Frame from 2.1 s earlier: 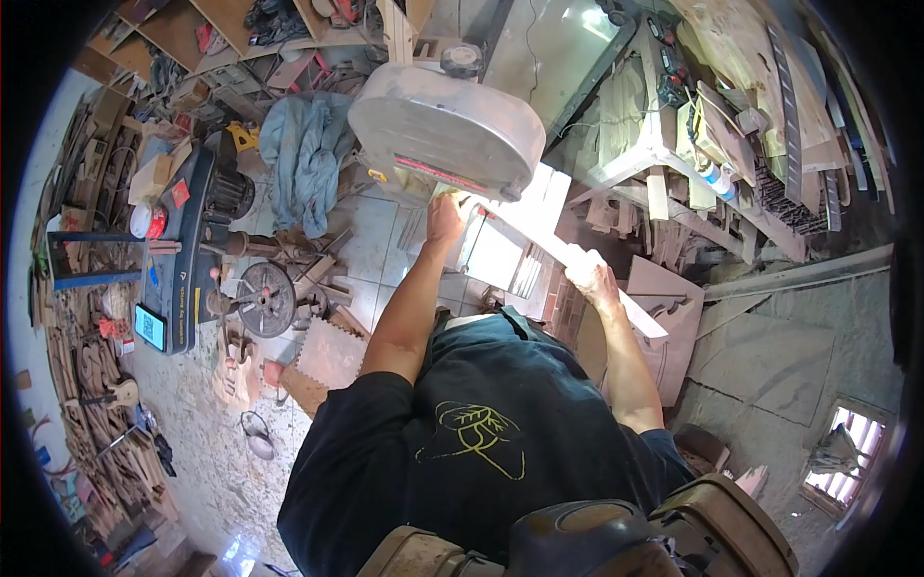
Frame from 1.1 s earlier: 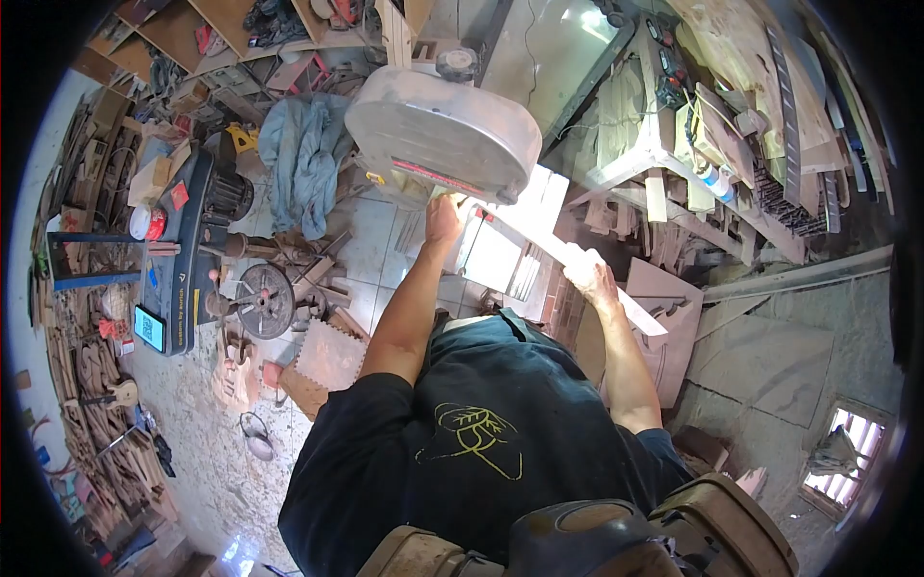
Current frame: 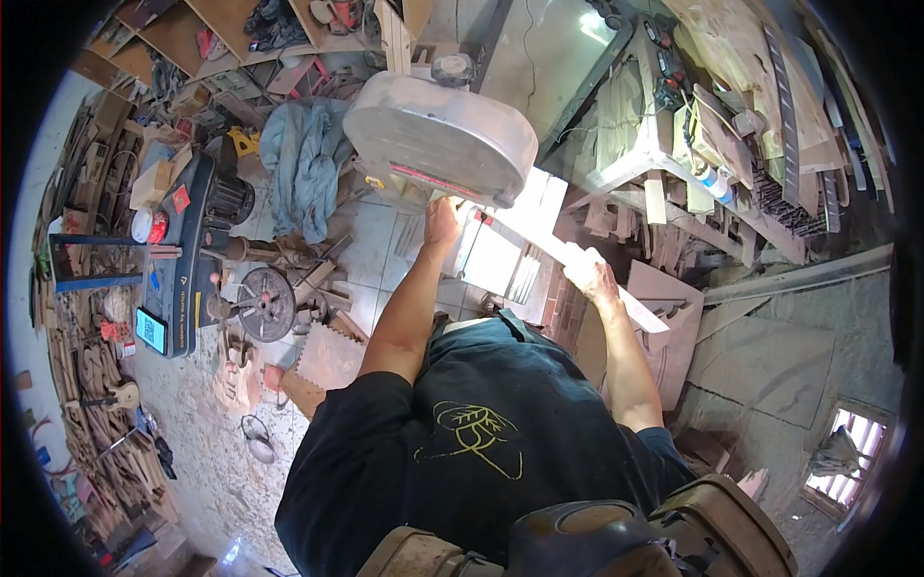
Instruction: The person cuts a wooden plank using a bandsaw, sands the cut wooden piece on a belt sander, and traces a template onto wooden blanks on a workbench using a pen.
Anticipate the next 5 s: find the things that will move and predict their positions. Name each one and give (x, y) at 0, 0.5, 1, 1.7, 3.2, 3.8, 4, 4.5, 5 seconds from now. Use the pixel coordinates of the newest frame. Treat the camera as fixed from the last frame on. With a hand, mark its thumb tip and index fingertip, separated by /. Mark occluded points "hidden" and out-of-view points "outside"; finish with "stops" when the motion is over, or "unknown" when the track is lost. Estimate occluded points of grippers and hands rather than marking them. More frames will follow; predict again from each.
long pale wooden plank: (570, 257) (587, 259) (570, 277) (574, 379) (537, 562) (545, 576) (554, 561) (556, 536) (575, 541)
small wooden block: hidden (465, 209) (428, 232) (478, 320) (560, 490) (567, 519) (568, 525) (551, 511) (532, 490)
left hand: (470, 205)/(465, 203) (472, 203)/(469, 192) (435, 240)/(434, 223) (471, 330)/(484, 306) (558, 489)/(556, 484) (563, 521)/(564, 509) (565, 526)/(564, 519) (547, 511)/(545, 507) (524, 485)/(528, 487)
right hand: (569, 268)/(571, 252) (579, 262)/(589, 250) (560, 259)/(572, 260) (567, 382)/(574, 389) (536, 563)/(545, 560) outside (574, 566)/(565, 567) (590, 537)/(578, 544) (567, 539)/(569, 534)

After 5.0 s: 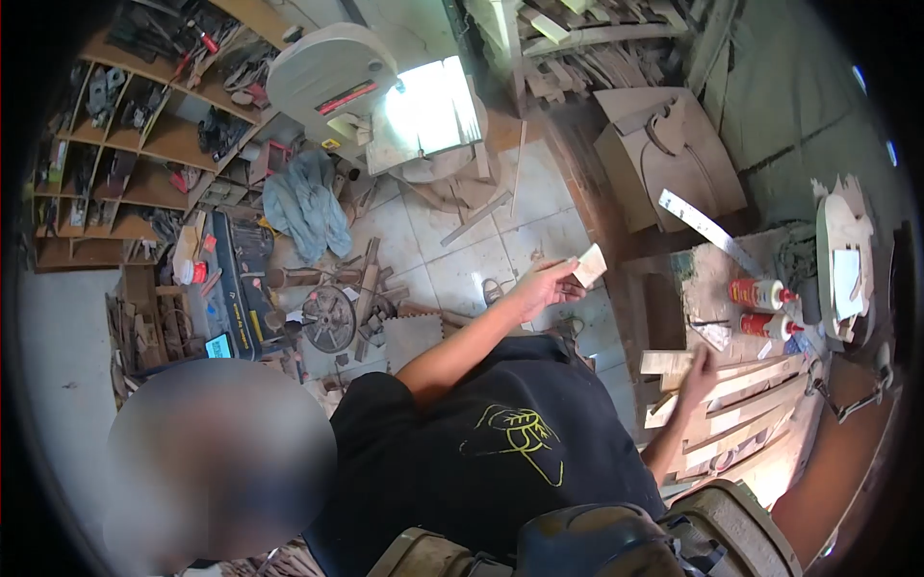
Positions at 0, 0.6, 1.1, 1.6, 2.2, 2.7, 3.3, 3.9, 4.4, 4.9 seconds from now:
small wooden block: (589, 265) (454, 221) (539, 143) (540, 244) (548, 407) (511, 485) (544, 530) (524, 554) outside outside
left hand: (571, 260)/(585, 269) (408, 205)/(422, 201) (348, 148)/(345, 149) (348, 146)/(340, 145) (452, 227)/(450, 227) (580, 350)/(585, 342) (555, 533)/(559, 532) (529, 559)/(529, 557) outside outside
right hand: (703, 346)/(704, 344) (458, 216)/(458, 215) (544, 138)/(538, 135) (550, 243)/(550, 237) (545, 415)/(566, 406) (500, 487)/(520, 487) (534, 532)/(542, 532) (512, 562)/(519, 559) outside outside

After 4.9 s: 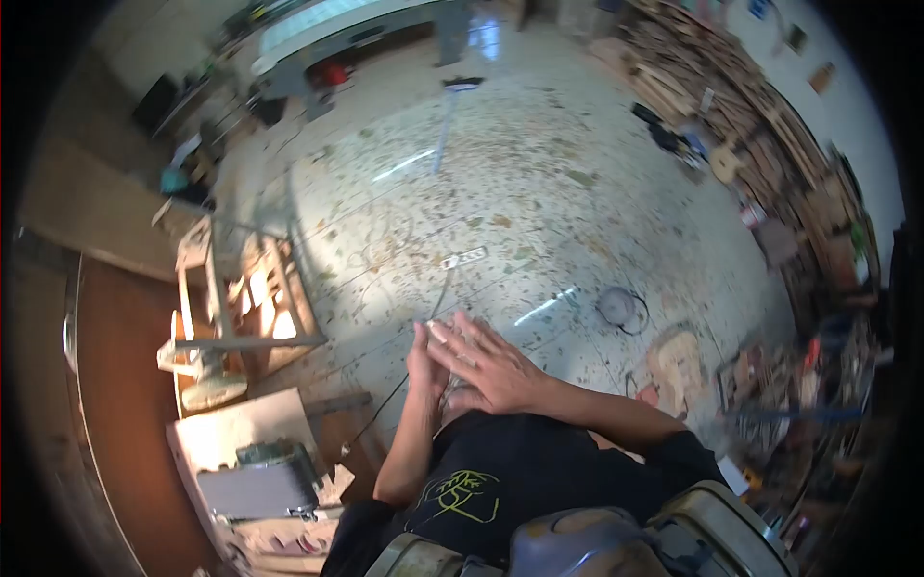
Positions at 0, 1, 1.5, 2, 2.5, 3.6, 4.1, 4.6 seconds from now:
small wooden block: (492, 389) (400, 272) (438, 299) (418, 293) (298, 374) (245, 502) stops
left hand: (419, 324)/(445, 321) (390, 278)/(398, 272) (423, 396)/(431, 400) (460, 417)/(466, 416) (490, 430)/(497, 428) (489, 525)/(497, 519) (474, 530)/(481, 522) (476, 533)/(483, 526)
right hand: (455, 401)/(437, 357) (406, 273)/(385, 271) (444, 294)/(427, 293) (422, 293)/(409, 291) (290, 362)/(286, 373) (237, 505)/(233, 496) stops

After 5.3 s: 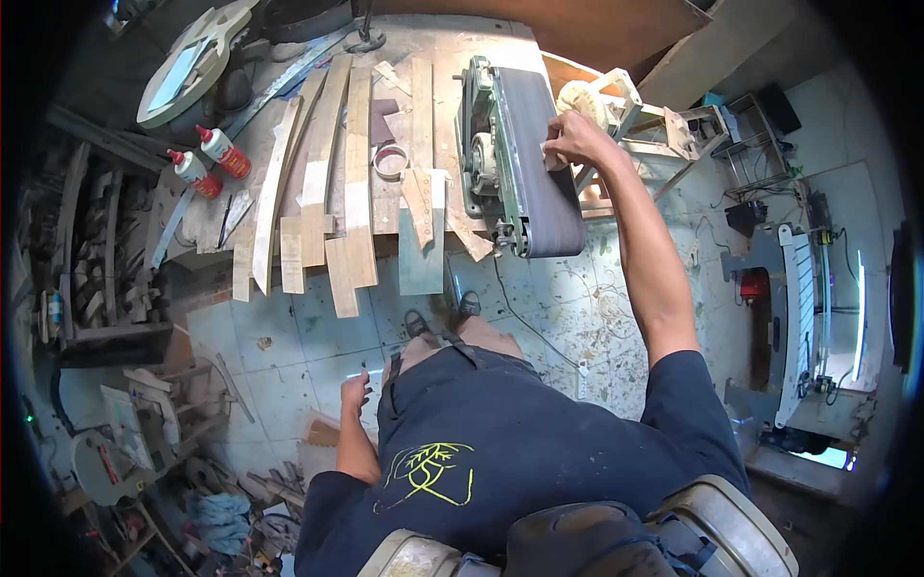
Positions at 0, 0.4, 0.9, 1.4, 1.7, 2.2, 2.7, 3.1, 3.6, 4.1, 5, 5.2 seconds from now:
small wooden block: (554, 156) (554, 158) (552, 160) (551, 160) (552, 161) (554, 164) (554, 168) (592, 146) (602, 183) (569, 163) (543, 151) (545, 156)
left hand: (365, 370)/(367, 376) (367, 369)/(368, 374) (366, 371)/(367, 375) (363, 369)/(363, 373) (365, 369)/(364, 374) (366, 368)/(365, 374) (365, 366)/(366, 372) (335, 359)/(336, 360) (344, 353)/(344, 353) (348, 360)/(346, 361) (355, 373)/(355, 373) (356, 371)/(355, 371)
right hand: (550, 146)/(556, 144) (553, 148)/(556, 149) (547, 149)/(556, 150) (545, 149)/(556, 150) (547, 151)/(556, 151) (552, 155)/(556, 156) (550, 159)/(557, 161) (605, 139)/(587, 124) (617, 185)/(595, 151) (587, 160)/(574, 154) (540, 158)/(546, 140) (541, 163)/(547, 144)

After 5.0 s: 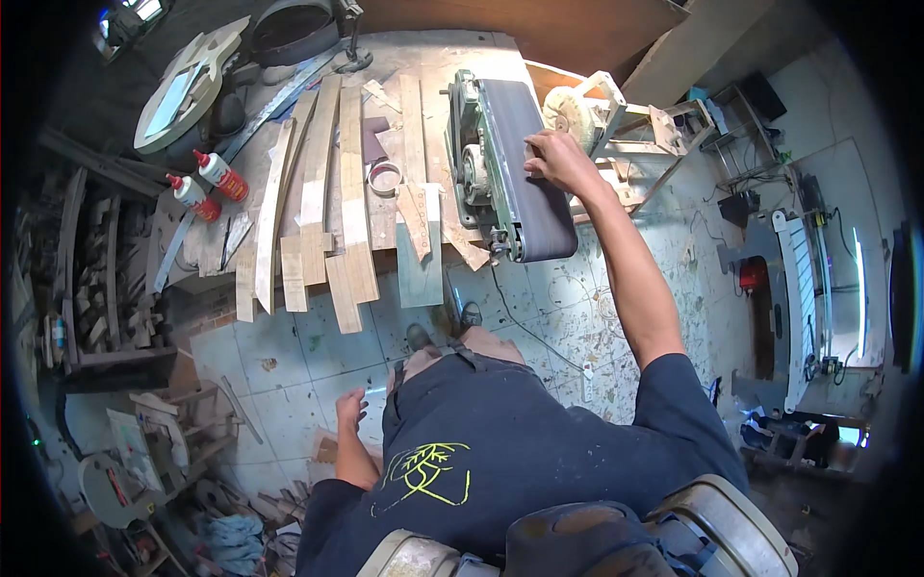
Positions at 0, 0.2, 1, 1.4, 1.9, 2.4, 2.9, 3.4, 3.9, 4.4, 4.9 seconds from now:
small wooden block: (531, 159) (533, 163) (683, 313) (672, 372) (645, 387) (645, 384) (661, 374) (641, 403) (504, 444) (412, 341) (346, 278)
left hand: (361, 388)/(361, 388) (362, 385)/(361, 385) (531, 346)/(525, 334) (676, 373)/(672, 355) (646, 378)/(643, 368) (647, 374)/(642, 365) (665, 373)/(654, 358) (643, 400)/(634, 387) (488, 450)/(479, 430) (319, 397)/(324, 388) (266, 310)/(274, 312)
right hand: (528, 165)/(533, 147) (530, 170)/(534, 152) (709, 319)/(683, 282) (685, 379)/(674, 358) (659, 392)/(650, 374) (663, 389)/(651, 371) (675, 375)/(661, 359) (651, 397)/(634, 385) (520, 442)/(498, 427) (420, 335)/(409, 325) (349, 272)/(347, 265)

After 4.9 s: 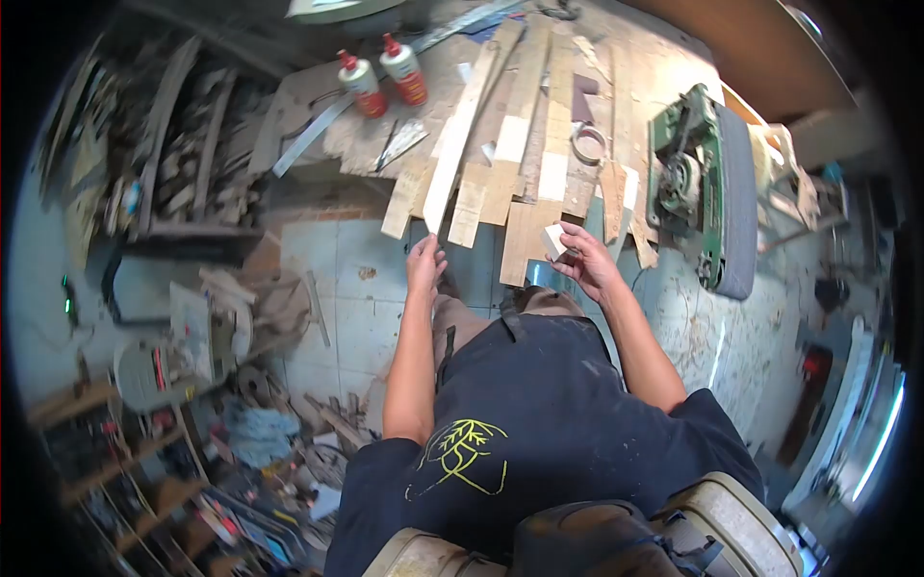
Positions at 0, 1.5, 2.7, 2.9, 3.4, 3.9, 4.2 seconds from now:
small wooden block: (554, 241) (566, 221) (571, 216) (570, 214) (570, 213) (575, 214) (578, 207)
left hand: (432, 236)/(433, 239) (509, 270)/(503, 258) (517, 272)/(509, 261) (516, 271)/(508, 260) (515, 272)/(508, 261) (516, 269)/(511, 258) (516, 265)/(511, 253)
right hand: (564, 237)/(556, 226) (568, 227)/(574, 219) (562, 225)/(579, 217) (562, 223)/(580, 214) (562, 222)/(580, 213) (586, 214)/(587, 218) (591, 207)/(590, 214)

